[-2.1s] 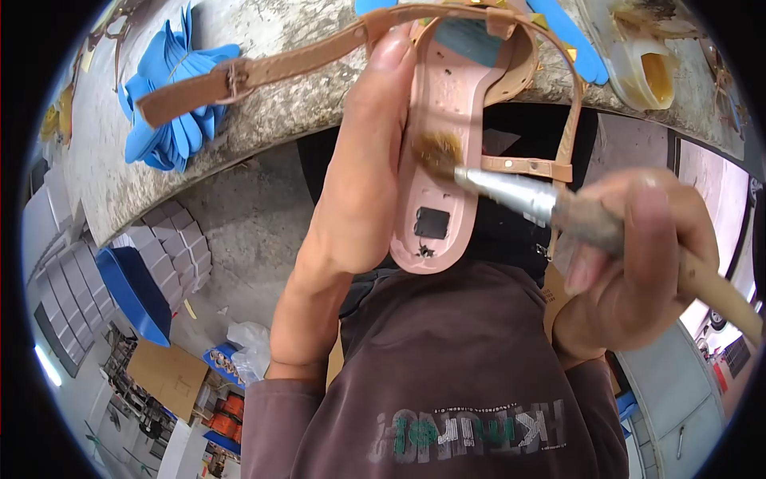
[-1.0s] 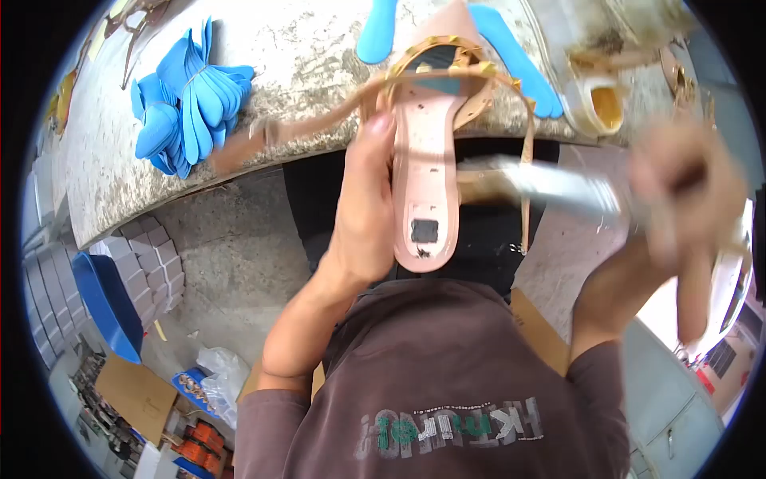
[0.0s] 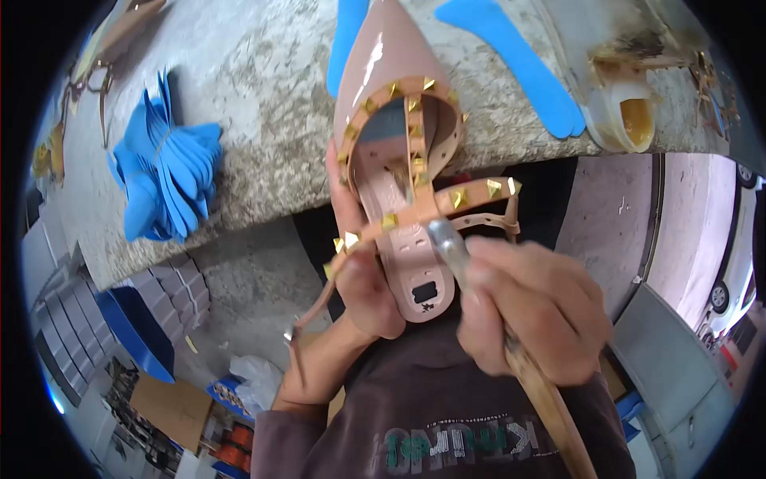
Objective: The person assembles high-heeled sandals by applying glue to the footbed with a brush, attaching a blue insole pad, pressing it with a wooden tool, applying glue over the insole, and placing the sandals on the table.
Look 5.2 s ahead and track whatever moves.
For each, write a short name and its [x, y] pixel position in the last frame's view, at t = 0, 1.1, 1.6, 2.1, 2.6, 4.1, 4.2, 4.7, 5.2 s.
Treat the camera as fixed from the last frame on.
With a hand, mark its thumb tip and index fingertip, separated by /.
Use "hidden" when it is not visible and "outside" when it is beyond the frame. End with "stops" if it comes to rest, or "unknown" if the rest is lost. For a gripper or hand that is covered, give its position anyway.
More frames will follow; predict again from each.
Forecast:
pink studded high-heeled sandal: [397, 174] [185, 269] [369, 220] [375, 227] [373, 213] [390, 201] [401, 186] [412, 165] [414, 200]
wooden-handled glue brush: [503, 329] outside hidden [356, 128] [340, 143] hidden [747, 307] hidden [558, 290]
blue insole pad: [346, 36] [356, 25] hidden [381, 243] [389, 236] [379, 234] [384, 227] [397, 223] [417, 259]
left hand: [359, 238]/[342, 159] [179, 306]/[214, 258] [318, 227]/[407, 216] [368, 278]/[401, 225] [409, 301]/[401, 218] [296, 222]/[406, 217] [282, 185]/[417, 186] [255, 225]/[356, 138] [243, 222]/[410, 137]
right hand: [471, 287]/[482, 273] outside unknown

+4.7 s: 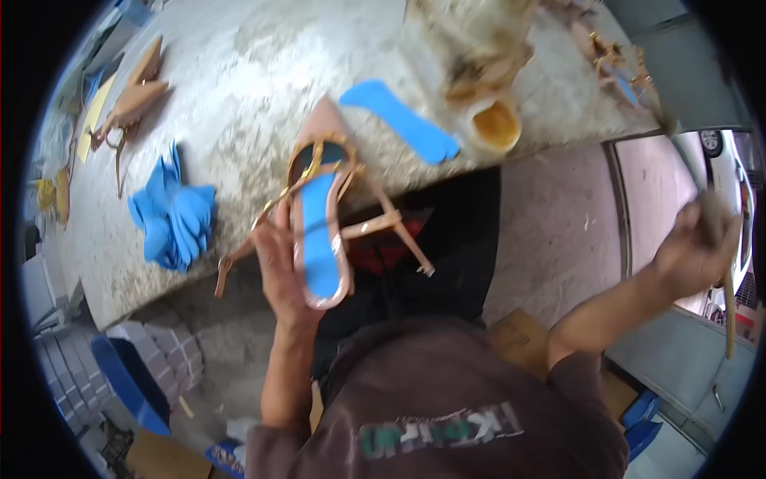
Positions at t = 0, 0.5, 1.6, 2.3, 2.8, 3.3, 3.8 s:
pink studded high-heeled sandal: [320, 198] [326, 203] [330, 212] [299, 198] [625, 113] [597, 66] [589, 57]
wooden-handled glue brush: [712, 222] [380, 235] [379, 286] [638, 248] [698, 216] [643, 85] [613, 126]
blue insole pad: [318, 236] [325, 236] [325, 240] [310, 249] [642, 157] [605, 81] [611, 88]
left hand: [237, 232]/[296, 190] [231, 220]/[314, 182] [236, 256]/[285, 187] [222, 264]/[256, 193] [610, 347]/[623, 198] [294, 260]/[266, 236] [165, 223]/[158, 214]
right hand: [635, 136]/[617, 138] [338, 182]/[342, 186] [397, 251]/[380, 265] [658, 221]/[637, 189] [648, 198]/[659, 174] [613, 101]/[618, 102] [578, 128]/[584, 115]

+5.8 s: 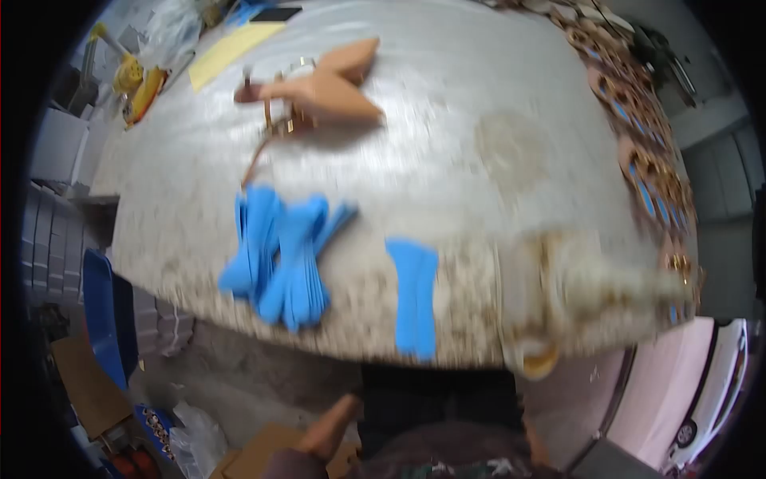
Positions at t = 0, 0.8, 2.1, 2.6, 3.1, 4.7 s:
wooden-handled glue brush: hidden [478, 410] outside outside outside outside
left hand: [369, 388]/[376, 387] [271, 391]/[272, 388] unknown
right hand: [516, 382]/[512, 375] [474, 400]/[478, 403] outside outside outside outside

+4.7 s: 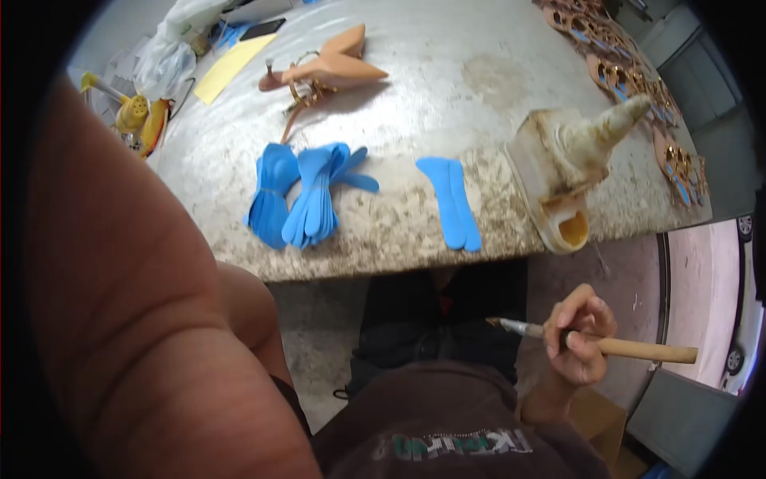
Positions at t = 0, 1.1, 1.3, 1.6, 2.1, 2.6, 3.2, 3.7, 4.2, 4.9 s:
wooden-handled glue brush: [592, 344] [595, 361] [579, 354] [561, 346] [591, 330] [607, 341] [598, 320] [552, 269] [658, 286] [645, 266]
pink studded high-heeled sandal: [326, 73] [326, 73] [326, 73] [326, 73] [326, 73] [280, 8] [405, 267] [396, 255] [396, 246] [412, 259]
right hand: [572, 346]/[600, 297] [559, 339]/[549, 328] outside [562, 328]/[552, 327] [566, 309]/[554, 292] [595, 311]/[579, 303] [567, 298]/[569, 267] [518, 268]/[510, 228] [645, 254]/[632, 253] [673, 267]/[663, 264]

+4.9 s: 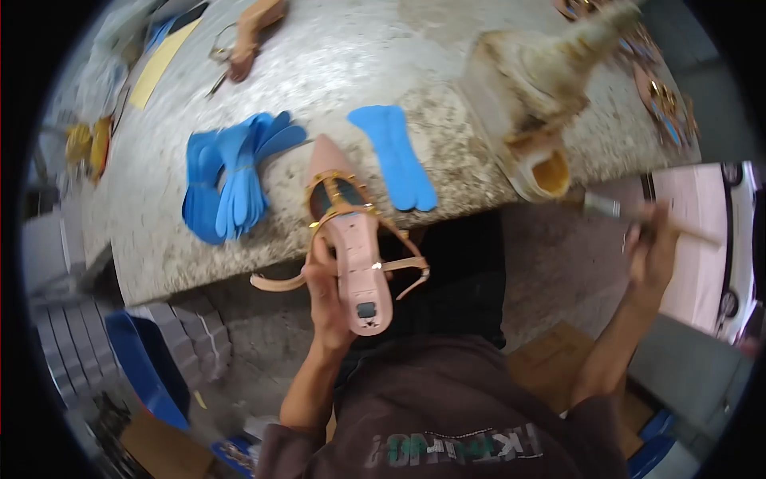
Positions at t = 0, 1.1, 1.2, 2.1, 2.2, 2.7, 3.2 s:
wooden-handled glue brush: [644, 217] [422, 238] [423, 240] [412, 339] [414, 337] [410, 277] [396, 312]
left hand: [295, 269]/[338, 221] [264, 261]/[330, 214] [263, 260]/[327, 213] [261, 247]/[321, 204] [260, 250]/[323, 201] [261, 248]/[328, 199] [270, 268]/[320, 213]
right hand: [678, 220]/[665, 215] [377, 209]/[384, 217] [382, 214]/[389, 221] [398, 340]/[416, 324] [393, 344]/[415, 321] [385, 323]/[376, 293] [375, 285]/[371, 269]

